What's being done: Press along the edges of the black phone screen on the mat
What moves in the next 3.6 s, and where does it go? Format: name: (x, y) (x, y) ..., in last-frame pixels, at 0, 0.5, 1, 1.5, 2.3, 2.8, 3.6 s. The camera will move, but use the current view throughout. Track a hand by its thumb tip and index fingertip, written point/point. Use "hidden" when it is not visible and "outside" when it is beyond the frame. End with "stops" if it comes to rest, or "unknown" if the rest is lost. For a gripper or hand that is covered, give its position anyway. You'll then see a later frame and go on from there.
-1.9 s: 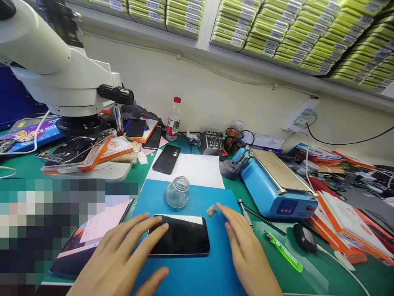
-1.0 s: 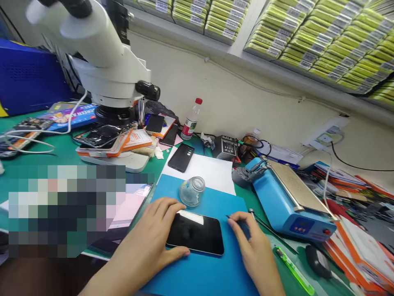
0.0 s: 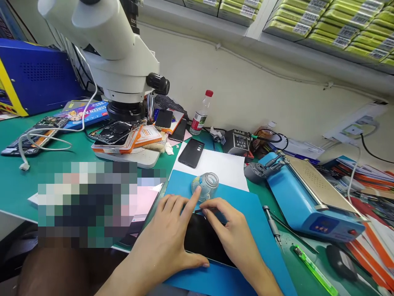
left hand: (204, 266)/(200, 188) (205, 266)/(200, 190) (204, 267)/(201, 190) (205, 263)/(201, 199) (203, 264)/(194, 215) (203, 262)/(194, 216) (199, 263)/(197, 212)
right hand: (206, 207)/(200, 208) (204, 210)/(199, 210) (203, 209)/(197, 210) (202, 211)/(197, 213) (198, 212)/(198, 218) (200, 216)/(195, 213) (200, 211)/(195, 215)

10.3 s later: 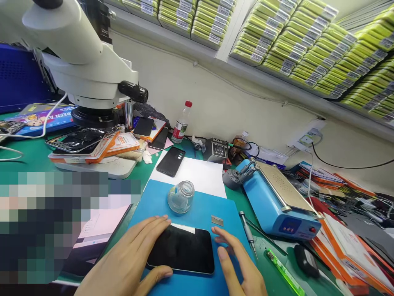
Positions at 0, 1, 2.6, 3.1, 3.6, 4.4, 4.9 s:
small clear glass jar: (181, 197) (186, 205) stops
left hand: (169, 259)/(171, 221) (186, 213)/(181, 189) (167, 274)/(177, 260) (143, 255)/(154, 240) (78, 249)/(94, 215) (99, 212)/(113, 181) (77, 228)/(91, 197)
right hand: (221, 240)/(216, 225) (222, 239)/(210, 227) (220, 228)/(217, 220) (220, 229)/(216, 219) (221, 233)/(215, 218) stops

